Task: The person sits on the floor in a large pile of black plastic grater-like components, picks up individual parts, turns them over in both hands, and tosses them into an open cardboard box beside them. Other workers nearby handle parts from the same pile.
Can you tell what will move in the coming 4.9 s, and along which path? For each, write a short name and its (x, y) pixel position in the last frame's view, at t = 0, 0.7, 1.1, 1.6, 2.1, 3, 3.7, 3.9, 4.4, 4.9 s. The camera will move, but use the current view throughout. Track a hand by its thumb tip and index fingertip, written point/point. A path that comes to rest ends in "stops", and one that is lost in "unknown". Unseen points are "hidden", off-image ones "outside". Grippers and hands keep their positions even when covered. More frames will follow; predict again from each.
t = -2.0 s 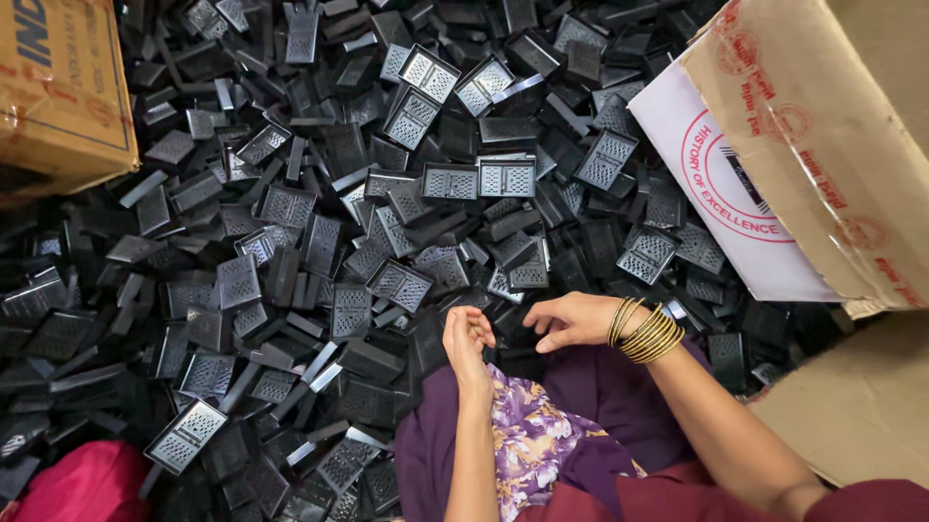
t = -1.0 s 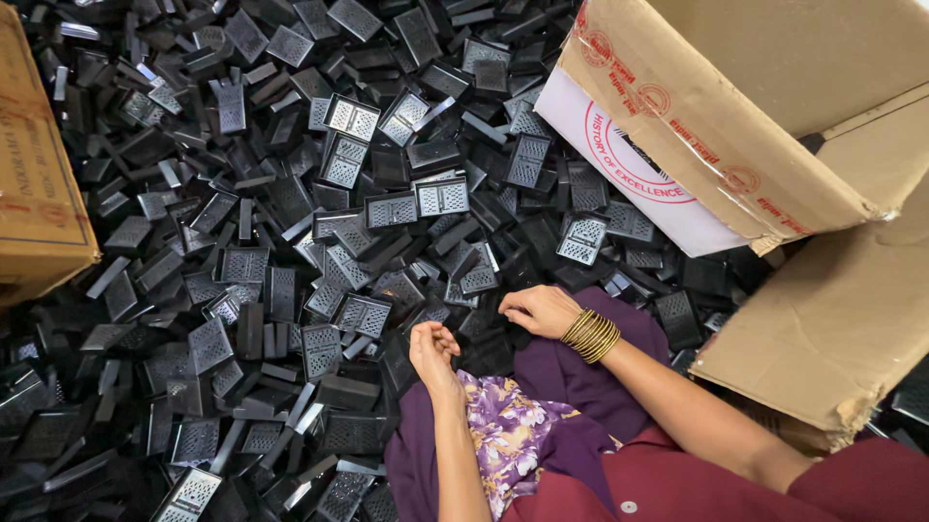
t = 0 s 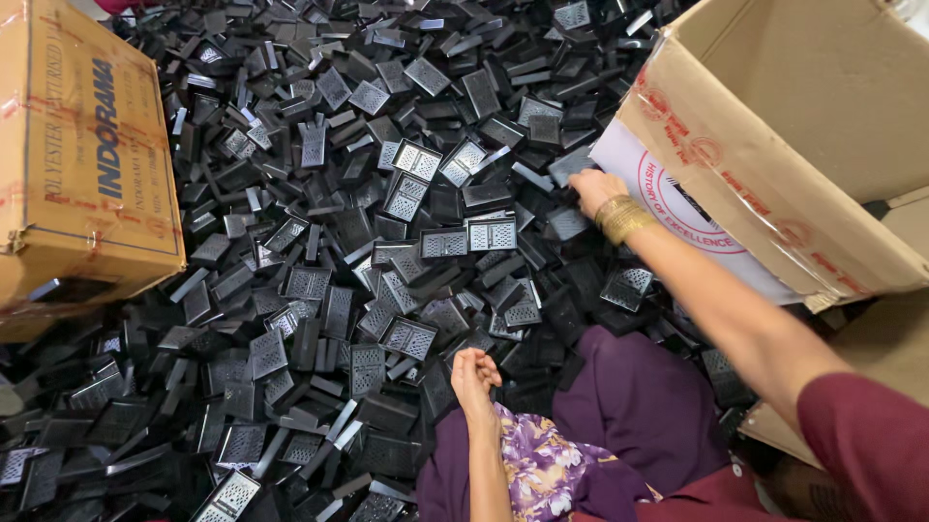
black plastic grater part: (575, 186) (567, 374) (568, 372) (530, 373) (532, 376) (549, 364) stops
left hand: (468, 351)/(480, 355) (520, 345)/(559, 342) (540, 385)/(550, 335) (489, 344)/(512, 328) (491, 344)/(508, 327) (506, 348)/(513, 326) (510, 345)/(521, 327) (516, 344)/(527, 326) (515, 344)/(522, 327) (512, 345)/(519, 326)
right hand: (575, 192)/(567, 183) (561, 338)/(554, 327) (590, 329)/(576, 311) (599, 372)/(612, 336) (596, 348)/(619, 317) (530, 390)/(535, 333) (533, 404)/(536, 333) (535, 395)/(538, 330) (534, 395)/(536, 334) (536, 396)/(532, 334)

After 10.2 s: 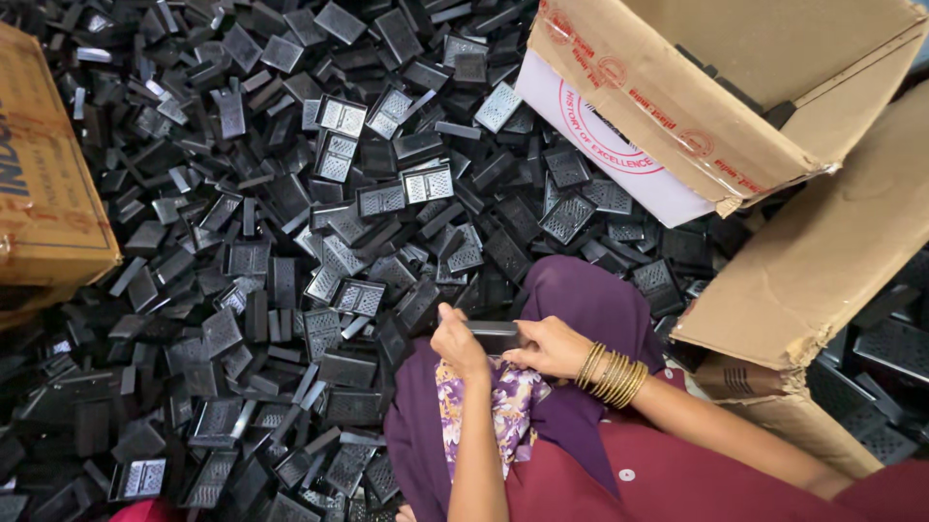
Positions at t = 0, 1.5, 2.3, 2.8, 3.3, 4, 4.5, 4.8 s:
black plastic grater part: (498, 107) (498, 107) (470, 268) (495, 322) (482, 281) (446, 321) (466, 313) (475, 311)
black plastic grater part: hidden hidden (492, 289) (484, 343) (484, 343) (512, 340) (567, 315) (551, 305)
left hand: (442, 306)/(467, 323) (456, 317)/(476, 318) (453, 304)/(454, 287) (414, 313)/(448, 290) (430, 303)/(450, 290) (406, 320)/(419, 288) (439, 299)/(445, 278) (450, 296)/(455, 275)
right hand: (507, 356)/(525, 348) (522, 73)/(489, 42) (483, 256)/(466, 259) (520, 318)/(517, 306) (510, 321)/(512, 310) (524, 325)/(516, 314) (576, 329)/(571, 278) (567, 331)/(557, 280)

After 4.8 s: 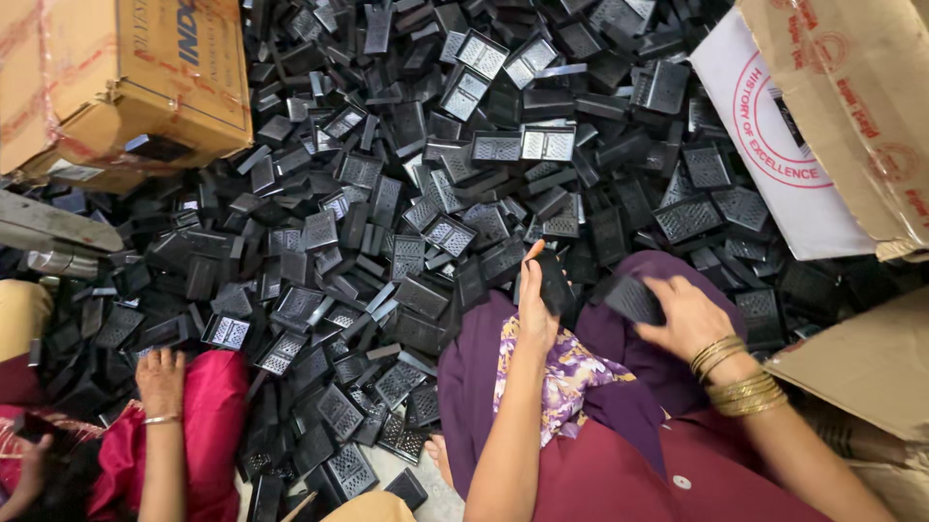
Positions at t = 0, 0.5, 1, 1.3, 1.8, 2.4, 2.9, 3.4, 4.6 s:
black plastic grater part: (552, 283) (574, 296) (569, 296) (568, 298) (573, 292) (582, 292) (579, 299) (567, 297) hidden
left hand: (530, 261)/(541, 242) (551, 275)/(569, 257) (547, 277)/(566, 261) (548, 278)/(565, 262) (550, 276)/(569, 259) (554, 274)/(575, 257) (558, 277)/(578, 261) (539, 276)/(555, 261) (479, 277)/(516, 279)
right hand: (638, 333)/(645, 278) (566, 320)/(582, 261) (562, 321)/(578, 265) (562, 324)/(574, 270) (576, 320)/(591, 267) (576, 316)/(594, 258) (571, 322)/(587, 271) (564, 328)/(585, 268) (711, 265)/(724, 227)

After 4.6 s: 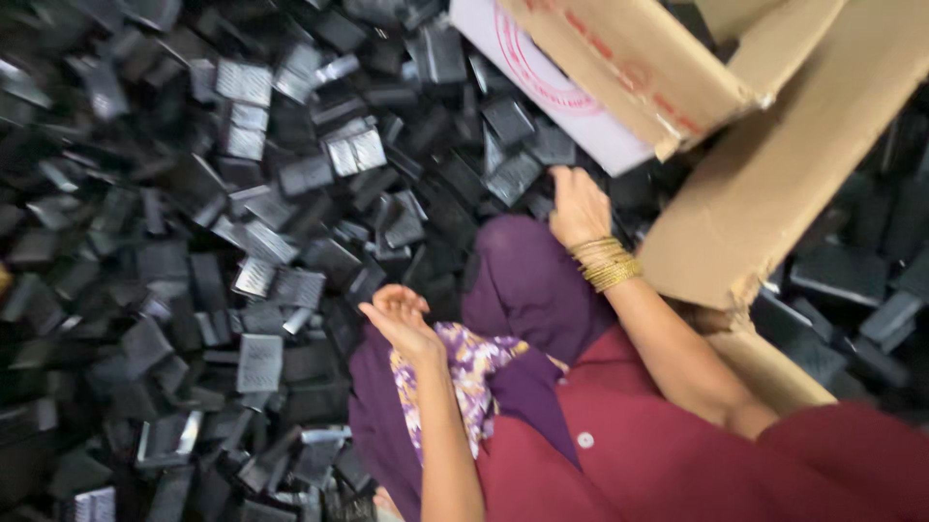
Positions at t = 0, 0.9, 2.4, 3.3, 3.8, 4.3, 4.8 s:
black plastic grater part: (552, 146) (457, 286) (444, 274) (446, 271) (448, 269) (445, 272) (453, 276)
left hand: (360, 307)/(398, 291) (420, 270)/(447, 251) (418, 274)/(424, 244) (428, 267)/(436, 241) (428, 268)/(435, 244) (428, 271)/(434, 247) (440, 271)/(440, 249)
right hand: (558, 203)/(553, 166) (473, 266)/(470, 260) (455, 295)/(441, 239) (455, 293)/(444, 239) (456, 293)/(447, 239) (455, 297)/(444, 245) (462, 300)/(448, 249)

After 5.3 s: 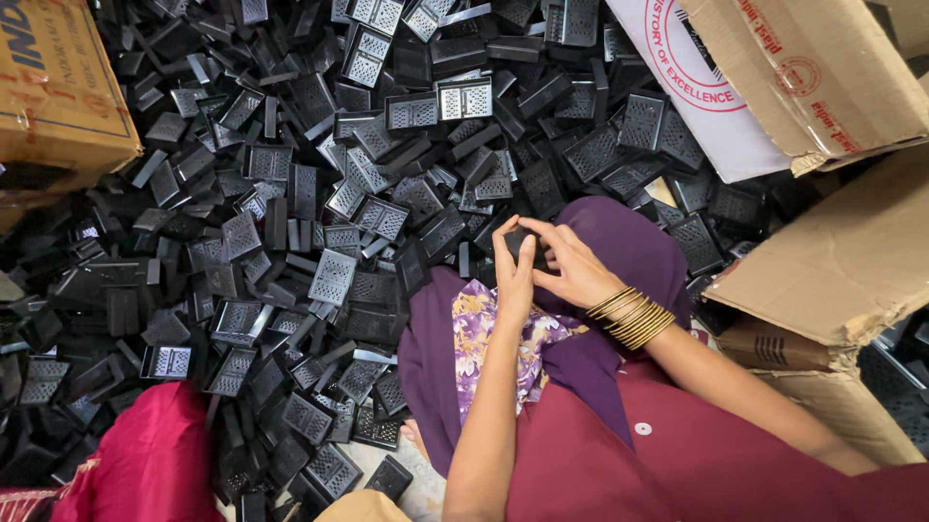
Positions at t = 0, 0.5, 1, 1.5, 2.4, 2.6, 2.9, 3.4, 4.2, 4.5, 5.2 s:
black plastic grater part: (524, 248) (516, 280) (519, 282) hidden hidden hidden hidden hidden hidden hidden hidden
black plastic grater part: hidden hidden hidden hidden outside (576, 36) (589, 186) (603, 239) (522, 269) (519, 261) (512, 266)
black plastic grater part: (382, 218) (382, 218) (382, 218) (382, 218) (382, 218) (382, 218) (382, 218) (382, 216) (503, 266) hidden hidden
left hand: (526, 238)/(518, 219) (454, 247)/(488, 271) (466, 248)/(487, 269) (442, 252)/(479, 244) (427, 258)/(451, 247) (432, 250)/(454, 242) (454, 230)/(471, 231) (403, 233)/(384, 221) (479, 261)/(479, 229) stops
right hand: (531, 277)/(529, 221) (535, 300)/(530, 274) (533, 306)/(536, 287) (696, 339)/(640, 336) (550, 46)/(554, 19) (563, 20)/(570, 10) (592, 149)/(593, 157) (595, 271)/(616, 231) (521, 298)/(522, 254) (521, 293)/(523, 240) (516, 293)/(513, 231)

